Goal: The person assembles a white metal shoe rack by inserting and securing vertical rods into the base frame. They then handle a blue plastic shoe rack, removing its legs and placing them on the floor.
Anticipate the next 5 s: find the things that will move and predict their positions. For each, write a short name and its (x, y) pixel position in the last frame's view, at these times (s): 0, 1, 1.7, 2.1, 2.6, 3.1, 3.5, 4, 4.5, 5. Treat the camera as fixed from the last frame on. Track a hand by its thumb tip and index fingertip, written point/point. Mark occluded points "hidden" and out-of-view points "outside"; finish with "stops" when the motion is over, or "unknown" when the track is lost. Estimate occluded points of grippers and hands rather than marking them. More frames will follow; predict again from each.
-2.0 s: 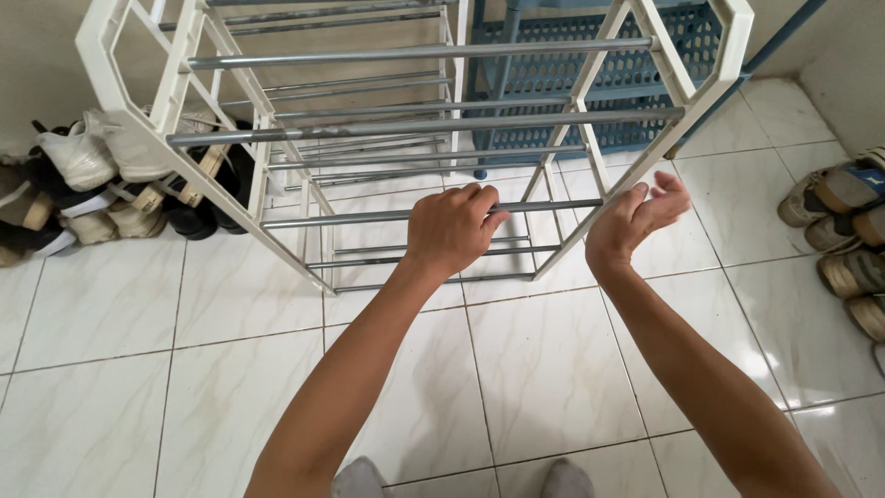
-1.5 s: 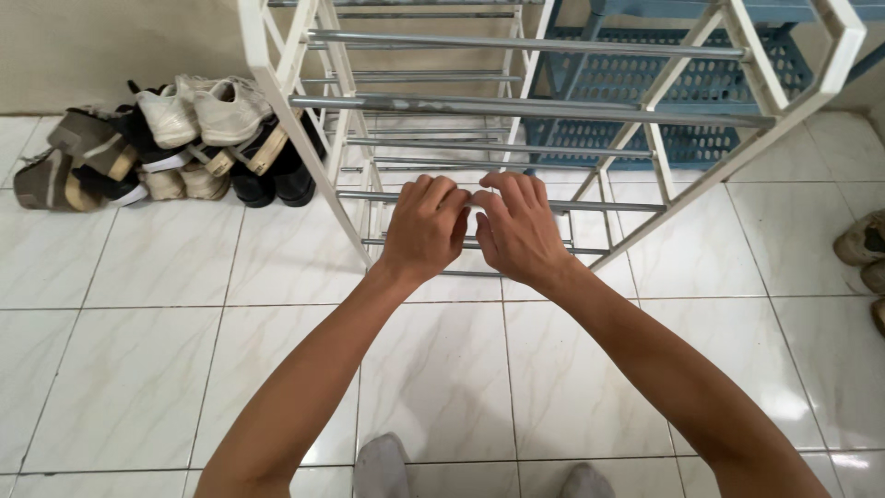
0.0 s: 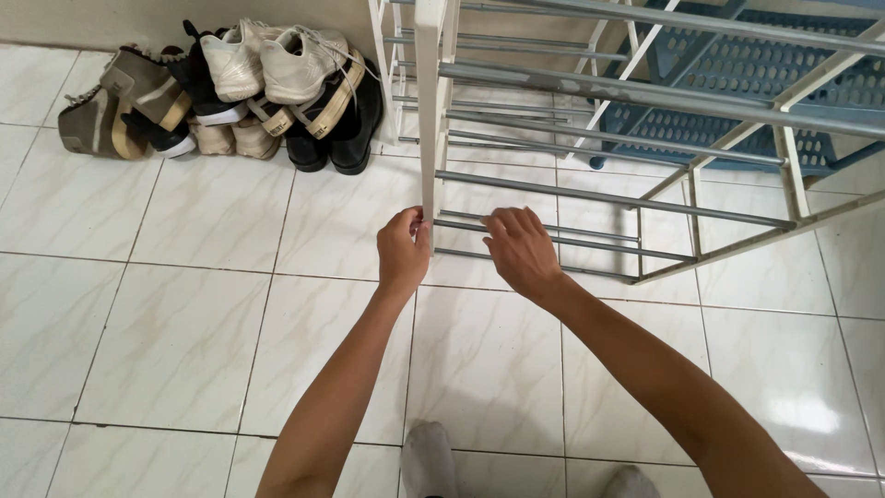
white metal shoe rack with grey rods: (622, 131) (621, 138) (611, 161) (617, 148) (626, 121) (619, 113) (673, 122) (840, 174) outside outside
left hand: (426, 221)/(426, 212) (433, 238)/(428, 225) (439, 245)/(435, 240) (440, 247)/(436, 243) (469, 243)/(465, 223) (553, 205)/(550, 179) (610, 207)/(598, 200) (759, 233)/(748, 235) (868, 273)/(855, 273) outside
right hand: (487, 239)/(487, 223) (488, 260)/(469, 252) (470, 257)/(467, 254) (467, 257)/(465, 253) (558, 280)/(540, 268) (649, 218)/(657, 191) (726, 224)/(722, 215) (881, 288)/outside outside outside

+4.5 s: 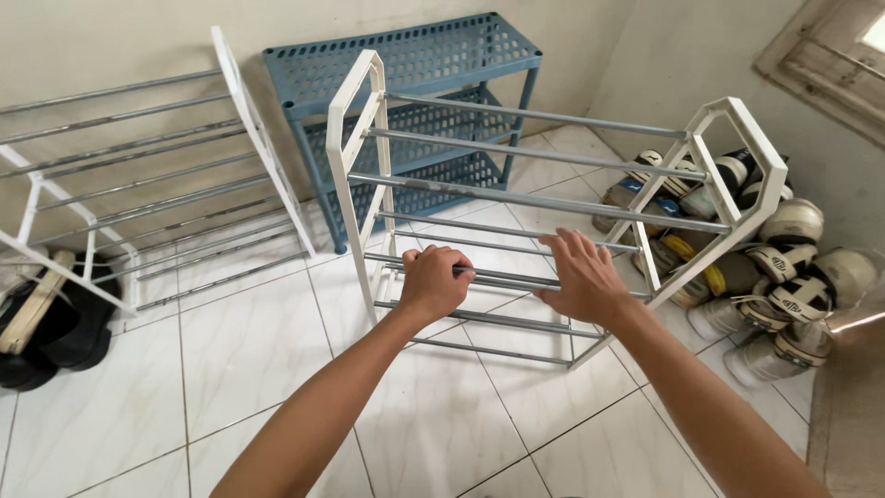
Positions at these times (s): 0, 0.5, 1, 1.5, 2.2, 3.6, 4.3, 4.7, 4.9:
white metal shoe rack with grey rods: (526, 221) (599, 215) (673, 180) (724, 128) (721, 118) (539, 305) stops
blue plastic shoe rack: (408, 125) (408, 125) (408, 125) (408, 125) (408, 125) (425, 108) (420, 150) (424, 183) (402, 205)
left hand: (471, 273)/(469, 276) (514, 249)/(512, 246) (565, 217)/(565, 210) (610, 177)/(612, 169) (607, 164)/(610, 155) (394, 135)/(402, 115) (411, 191)/(415, 174) (384, 219)/(393, 198) (340, 244)/(351, 222)
right hand: (534, 294)/(543, 235) (549, 284)/(581, 226) (599, 258)/(641, 208) (635, 217)/(683, 177) (633, 203)/(680, 171) (448, 149)/(471, 104) (464, 186)/(471, 136) (485, 212)/(463, 166) (487, 220)/(473, 170)

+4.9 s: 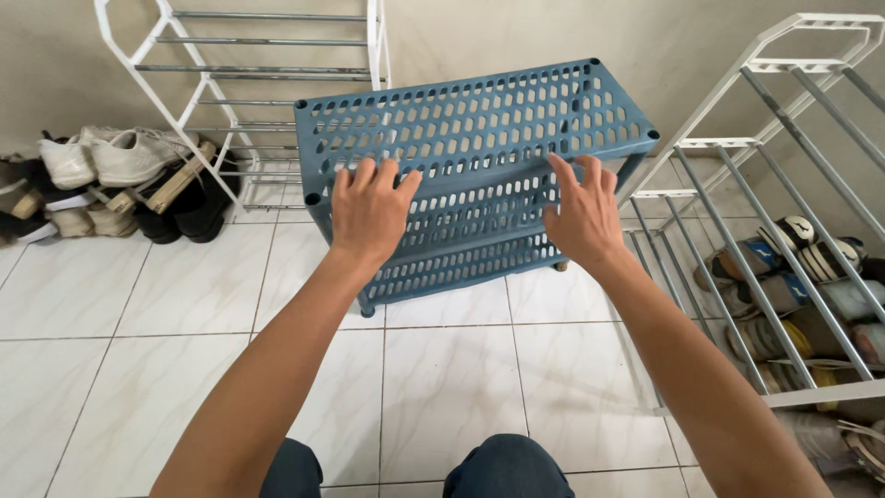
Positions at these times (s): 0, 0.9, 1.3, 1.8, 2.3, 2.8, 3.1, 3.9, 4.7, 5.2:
blue plastic shoe rack: (470, 173) (302, 220) (272, 225) (272, 229) (264, 217) (268, 235) (257, 239) stops
left hand: (399, 191)/(415, 174) (173, 251)/(153, 230) (326, 278)/(321, 233) (340, 259)/(337, 234) (319, 246)/(336, 228) (365, 261)/(356, 231) (372, 256)/(362, 226) (374, 255)/(363, 225) (371, 244)/(361, 215) (369, 245)/(363, 214)
right hand: (551, 210)/(552, 155) (442, 227)/(462, 183) (400, 247)/(433, 201) (413, 249)/(419, 247) (414, 265)/(422, 262) (415, 240)/(420, 236) (416, 244)/(411, 250) (413, 242)/(410, 249) (411, 273)/(429, 271) (407, 262)/(430, 270)

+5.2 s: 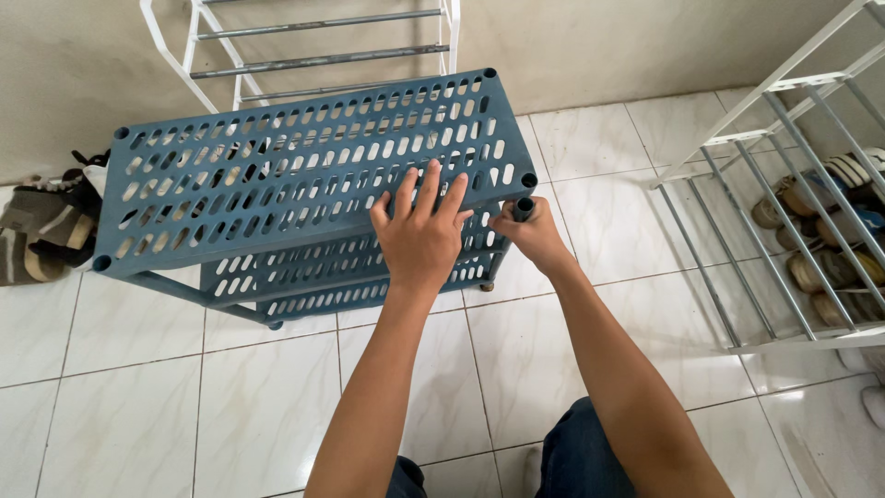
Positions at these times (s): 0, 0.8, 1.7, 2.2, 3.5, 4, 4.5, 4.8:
blue plastic shoe rack: (332, 208) (411, 197) (370, 204) (371, 193) (363, 188) (372, 187) (397, 193) (409, 196)
left hand: (468, 208)/(463, 176) (461, 228)/(458, 191) (205, 265)/(123, 246) (252, 247)/(227, 241) (242, 257)/(232, 270) (244, 258)/(241, 264) (271, 270)/(271, 269) (284, 272)/(281, 276)
right hand: (494, 222)/(521, 229) (588, 199)/(635, 170) (284, 273)/(226, 232) (238, 253)/(165, 228) (231, 240)/(171, 230) (240, 258)/(175, 238) (270, 266)/(207, 255) (287, 269)/(210, 250)

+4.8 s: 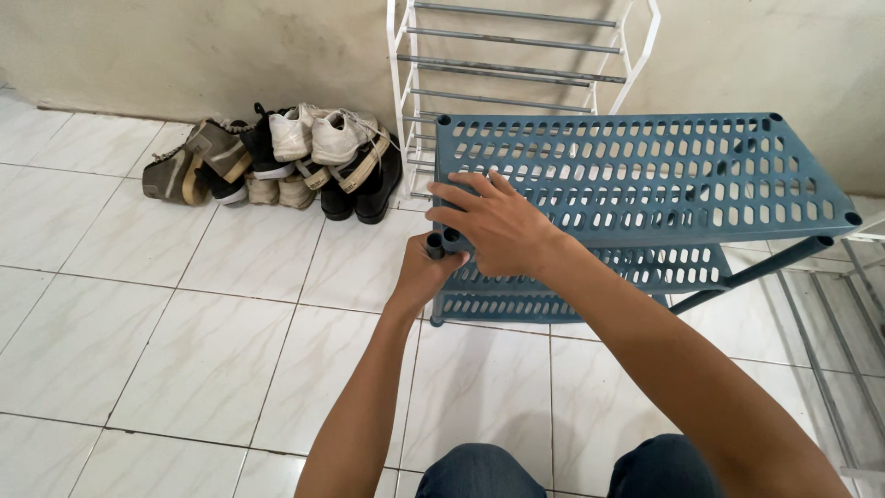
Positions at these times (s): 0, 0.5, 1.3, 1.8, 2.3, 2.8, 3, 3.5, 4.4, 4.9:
blue plastic shoe rack: (615, 214) (629, 220) (728, 217) (733, 219) (740, 242) (778, 244) (782, 236) (833, 267) (860, 289) (809, 269)
left hand: (465, 254)/(463, 256) (474, 257)/(469, 253) (546, 257)/(560, 244) (603, 166)/(581, 163) (653, 212)/(616, 225) (707, 227)/(668, 248) (731, 211)/(704, 228) (821, 285)/(797, 297) (785, 170)/(775, 189) (697, 191)/(688, 206)
right hand: (482, 250)/(433, 216) (536, 255)/(490, 199) (690, 265)/(647, 199) (781, 245)/(850, 197) (818, 242)/(814, 232) (831, 238)/(879, 219) (826, 247)/(877, 228) outside (868, 332)/(871, 259) (850, 327)/(814, 272)

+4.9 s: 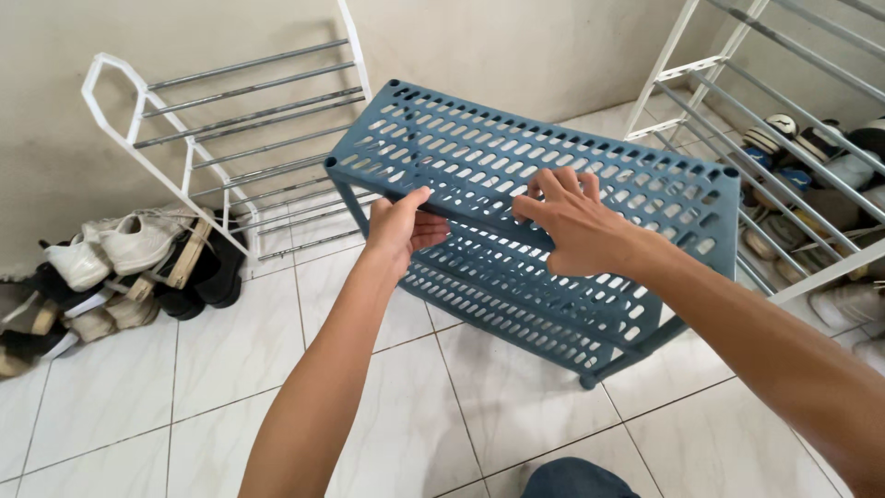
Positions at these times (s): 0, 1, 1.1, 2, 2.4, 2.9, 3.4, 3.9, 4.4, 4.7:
blue plastic shoe rack: (526, 221) (314, 264) (312, 265) (309, 259) (308, 260) (311, 260) (307, 252) (305, 262) (359, 257) (385, 243)
left hand: (423, 190)/(431, 203) (222, 298)/(230, 313) (262, 300)/(265, 320) (455, 235)/(457, 214) (465, 235)/(459, 210) (461, 229)/(458, 208) (454, 206)/(436, 180) (443, 233)/(449, 207) (432, 244)/(446, 215) (427, 249)/(441, 219)
right hand: (565, 257)/(523, 223) (378, 271)/(333, 249) (385, 263)/(341, 239) (475, 244)/(477, 251) (472, 250)/(475, 252) (467, 247)/(479, 250) (484, 277)/(496, 271) (475, 276)/(492, 274) (521, 248)/(532, 248) (554, 232)/(575, 220)

